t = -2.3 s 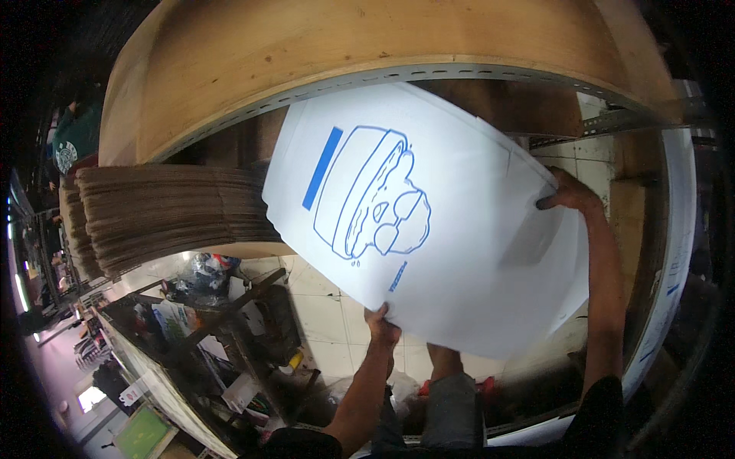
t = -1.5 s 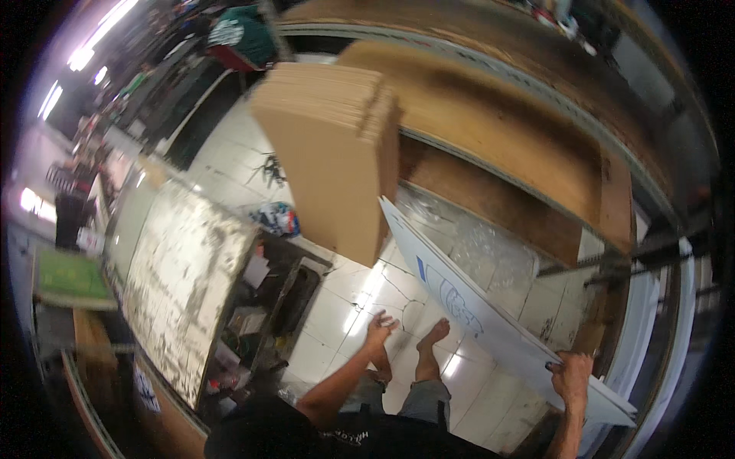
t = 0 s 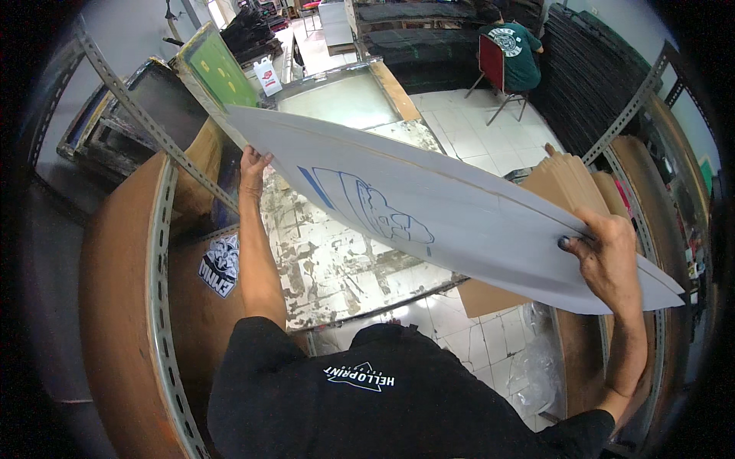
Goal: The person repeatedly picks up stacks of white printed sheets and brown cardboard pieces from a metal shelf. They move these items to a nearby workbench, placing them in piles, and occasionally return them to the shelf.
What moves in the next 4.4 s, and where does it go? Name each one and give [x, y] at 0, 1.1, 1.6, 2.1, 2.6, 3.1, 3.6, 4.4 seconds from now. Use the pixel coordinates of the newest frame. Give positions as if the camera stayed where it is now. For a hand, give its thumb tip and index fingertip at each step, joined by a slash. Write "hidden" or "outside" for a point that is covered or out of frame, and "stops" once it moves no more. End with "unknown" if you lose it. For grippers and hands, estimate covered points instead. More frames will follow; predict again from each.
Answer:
stack of white printed cardboard sheets with brown backs: [434, 212] [422, 206] [420, 216] [468, 196] [565, 382] [553, 424] [552, 425] [574, 293]
left hand: [272, 155]/[263, 137] [292, 152]/[286, 138] [306, 150]/[303, 130] [359, 116]/[353, 96] [601, 369]/[618, 358] [533, 437]/[538, 436] [554, 420]/[578, 416] [541, 242]/[542, 224]
right hand: [572, 244]/[582, 229] [581, 260]/[580, 260] [544, 293]/[556, 263] [594, 357]/[603, 347] [508, 436]/[524, 429] [563, 436]/[590, 423] [567, 427]/[570, 426] [582, 328]/[590, 329]

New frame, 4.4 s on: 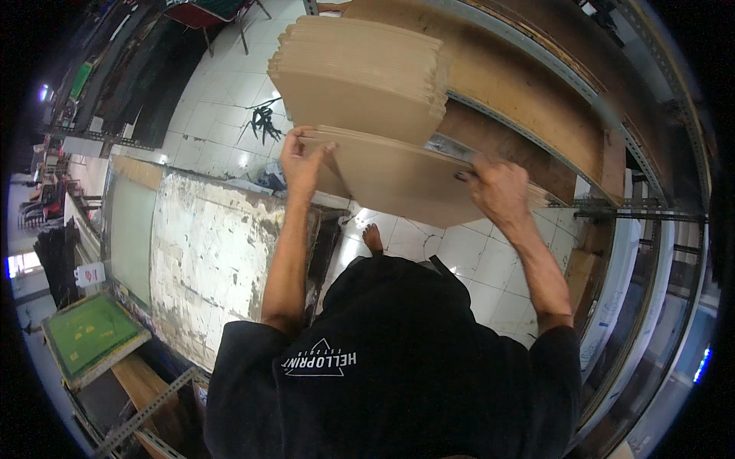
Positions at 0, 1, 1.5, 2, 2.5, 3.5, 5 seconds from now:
stack of white printed cardboard sheets with brown backs: [400, 181] [357, 120] hidden hidden hidden hidden hidden
stack of white printed cardboard sheets with brown backs: hidden hidden hidden hidden hidden outside [498, 193]
left hand: [332, 146]/[314, 130] [286, 100]/[259, 92] unknown
right hand: [467, 178]/[478, 169] [416, 58]/[412, 35] unknown

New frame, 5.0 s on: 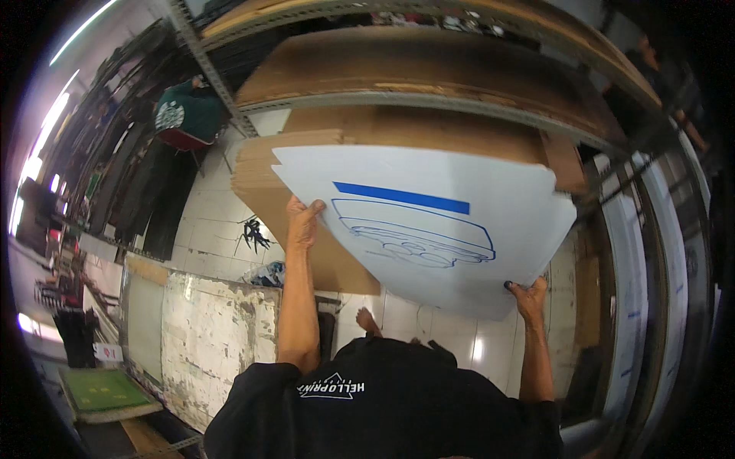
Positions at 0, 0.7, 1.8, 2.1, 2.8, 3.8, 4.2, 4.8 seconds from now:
stack of white printed cardboard sheets with brown backs: [425, 229] [467, 304] [477, 291] [486, 286] [449, 271] [290, 235] [279, 234] [281, 221]
left hand: [323, 202]/[313, 183] [423, 271]/[420, 257] [444, 265]/[418, 227] [456, 340]/[458, 284] [422, 295]/[428, 281] [276, 233]/[273, 223] [247, 266]/[230, 261] [258, 278]/[241, 275]
right hand: [511, 283]/[513, 275] [499, 341]/[506, 332] [501, 291]/[501, 281] [512, 263]/[509, 264] [508, 274]/[512, 270] [352, 236]/[350, 228] [306, 221]/[304, 216] [312, 199]/[308, 192]

